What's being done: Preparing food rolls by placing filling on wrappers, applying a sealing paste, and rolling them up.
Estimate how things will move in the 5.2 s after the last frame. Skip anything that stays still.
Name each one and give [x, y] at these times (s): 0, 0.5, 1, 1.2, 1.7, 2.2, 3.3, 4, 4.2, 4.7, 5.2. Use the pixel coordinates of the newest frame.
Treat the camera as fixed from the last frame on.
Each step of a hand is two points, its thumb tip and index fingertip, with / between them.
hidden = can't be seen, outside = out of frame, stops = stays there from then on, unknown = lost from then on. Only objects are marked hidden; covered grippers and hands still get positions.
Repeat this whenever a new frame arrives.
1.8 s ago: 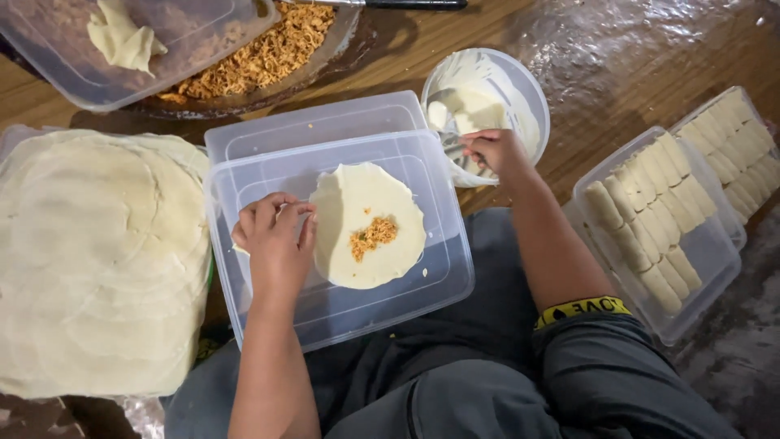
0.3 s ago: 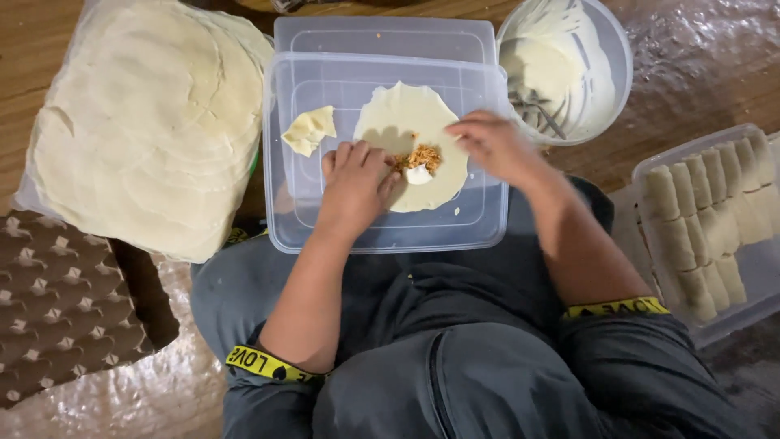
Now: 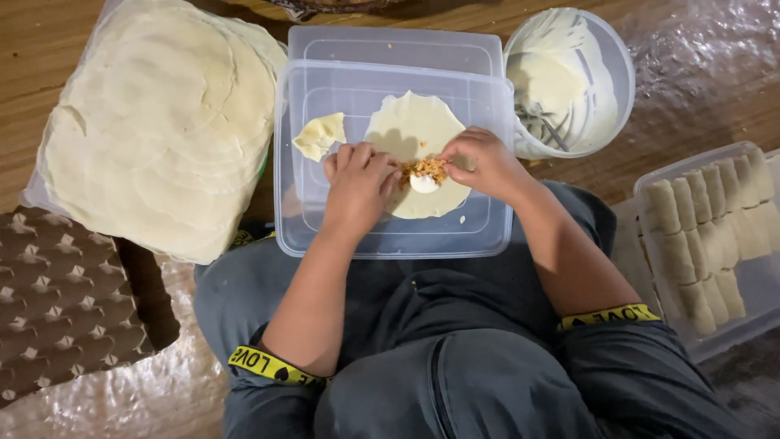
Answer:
thin pale round wrapper: [417, 152] [417, 152] [417, 152] [416, 154] [418, 140] [420, 140] [429, 133] [419, 135] [419, 139] [421, 136] [421, 127]
left hand: [402, 177]/[396, 168] [427, 175]/[419, 169] [394, 186]/[384, 177] [391, 218]/[389, 206] [405, 178]/[398, 175] [404, 171]/[396, 170] [441, 193]/[434, 160] [411, 190]/[416, 166] [410, 191]/[415, 168] [408, 188]/[413, 167] [412, 163]/[408, 143]
right hand: [444, 166]/[443, 160] [460, 150]/[456, 141] [434, 5]/[441, 10] [443, 163]/[441, 157] [460, 167]/[460, 163] [416, 186]/[415, 167] [456, 166]/[452, 162] [428, 177]/[422, 151] [416, 140]/[423, 133] [426, 161]/[427, 148] [440, 152]/[435, 139]

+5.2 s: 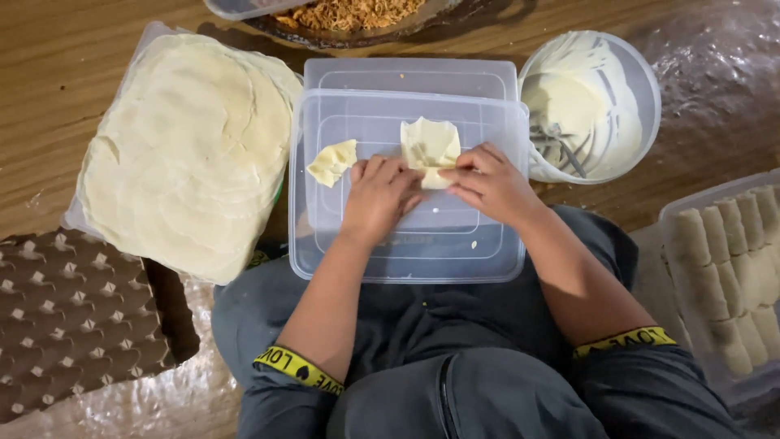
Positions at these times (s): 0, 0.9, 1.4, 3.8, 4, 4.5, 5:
thin pale round wrapper: [431, 154] [436, 130] [442, 113] hidden hidden hidden hidden
left hand: [420, 194]/[416, 174] [411, 140]/[408, 126] [421, 140]/[427, 100] [235, 166]/[220, 157] [151, 179]/[135, 175] [164, 186]/[124, 191] [148, 195]/[118, 197]
right hand: [447, 185]/[443, 172] [459, 136]/[459, 125] [458, 121]/[457, 95] unknown

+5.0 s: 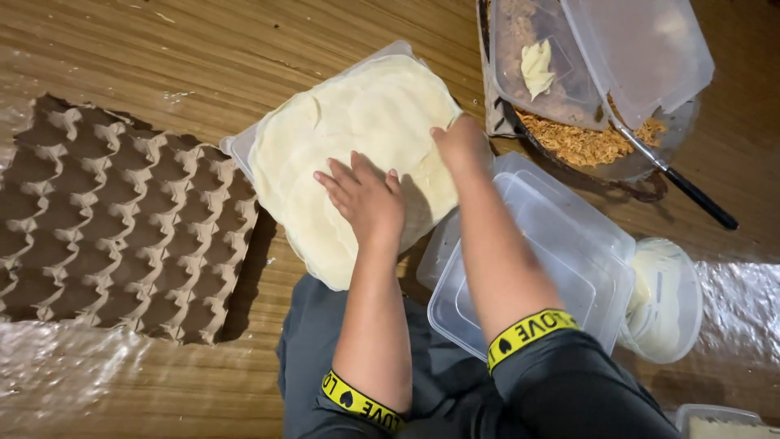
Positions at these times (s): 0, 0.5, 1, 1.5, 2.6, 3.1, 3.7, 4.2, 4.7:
thin pale round wrapper: hidden [425, 133] [403, 129] [406, 172] [559, 290] [557, 297] stops
portion of orange shredded filling: hidden hidden hidden hidden hidden hidden hidden [632, 144] [629, 220]
left hand: [391, 176]/[352, 158] [380, 163]/[352, 141] [384, 148]/[392, 135] [398, 191]/[409, 170] [569, 356]/[568, 345] [621, 265]/[626, 250] [589, 237]/[596, 228] [591, 238]/[598, 229] [577, 244]/[580, 234]
right hand: [433, 131]/[455, 124] [425, 128]/[419, 118] [424, 160]/[422, 124] [449, 197]/[429, 170] [611, 374]/[608, 360] [686, 201]/[686, 191] [636, 150]/[639, 138] [636, 153]/[638, 144] [658, 232]/[657, 212]

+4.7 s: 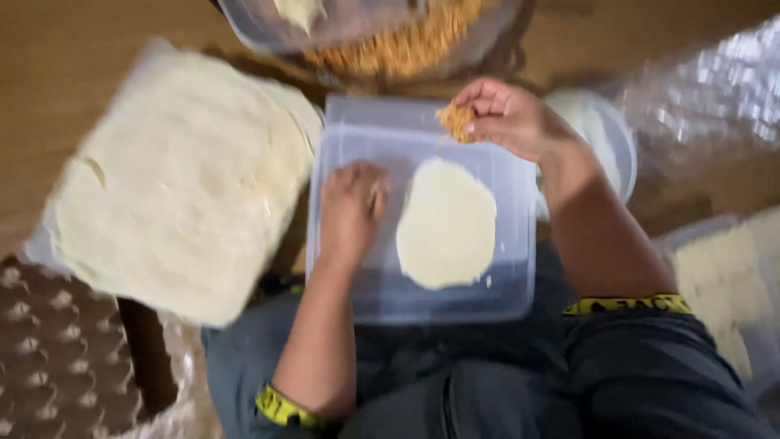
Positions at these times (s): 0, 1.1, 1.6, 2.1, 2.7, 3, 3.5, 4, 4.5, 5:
thin pale round wrapper: [446, 226] [446, 226] [446, 226] [446, 226] [446, 226] [446, 226] [448, 221] [449, 207] stops
metal spoon: hidden [561, 172] [559, 170] [552, 152] [501, 236] [544, 201] [553, 183] [565, 195] stops
portion of orange shredded filling: [457, 121] [454, 237] [454, 237] [454, 237] [454, 237] [454, 237] [454, 237] hidden hidden hidden
left hand: [384, 190]/[383, 177] [455, 235]/[447, 229] [442, 208]/[445, 201] [441, 208]/[443, 202] [423, 232]/[421, 224] [435, 269]/[430, 257] [450, 284]/[442, 279] [440, 230]/[439, 223] [430, 252]/[424, 246] [433, 265]/[438, 257]
right hand: [465, 131]/[457, 107] [569, 175]/[571, 172] [576, 193]/[569, 196] [567, 164]/[556, 166] [538, 257]/[530, 252] [571, 224]/[566, 224] [559, 208]/[564, 201] [477, 240]/[473, 234] [449, 264]/[447, 247] [508, 262]/[505, 243]

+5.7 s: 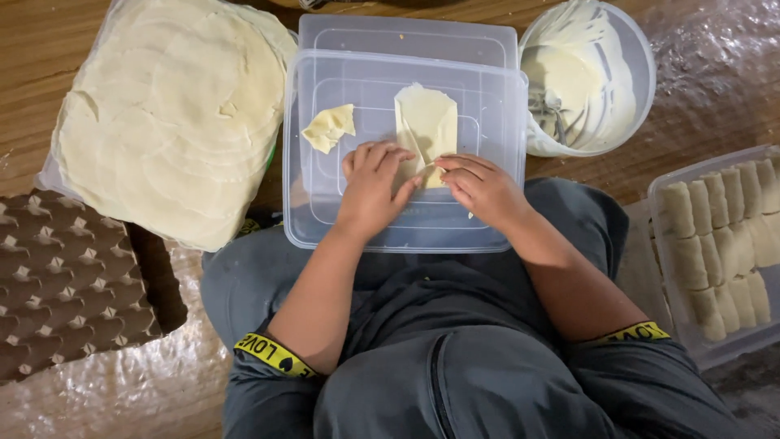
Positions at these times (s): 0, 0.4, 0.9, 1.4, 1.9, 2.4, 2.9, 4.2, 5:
thin pale round wrapper: [427, 137] [426, 135] [424, 134] [424, 133] [425, 128] [421, 97] [420, 88] [471, 160] outside
left hand: [421, 185]/[413, 158] [418, 194]/[422, 169] [436, 200]/[439, 169] [416, 195]/[417, 167] [417, 153]/[407, 141] [406, 121]/[401, 103] [408, 100]/[412, 89] [423, 126]/[509, 130] [548, 258]/[539, 233]
right hand: [445, 176]/[442, 176] [434, 188]/[433, 164] [443, 126]/[444, 123] [432, 192]/[434, 164] [446, 154]/[445, 142] [443, 109]/[444, 104] [439, 96]/[430, 91] [525, 214]/[520, 115] outside

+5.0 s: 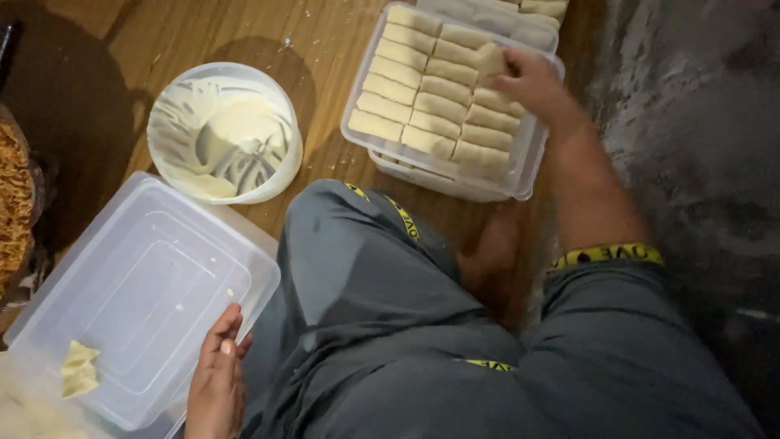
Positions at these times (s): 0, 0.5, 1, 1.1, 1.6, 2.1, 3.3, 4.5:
thin pale round wrapper: [491, 63] [496, 79] hidden hidden hidden hidden hidden hidden
thin pale round wrapper: hidden hidden hidden hidden hidden [16, 423] outside outside
left hand: [226, 341]/[232, 313] [171, 358]/[185, 339] outside outside outside outside outside outside
right hand: [484, 85]/[488, 70] [504, 89]/[506, 90] [217, 169]/[190, 149] [141, 242]/[105, 228] [37, 363]/[36, 351] [25, 408]/[34, 400] outside outside

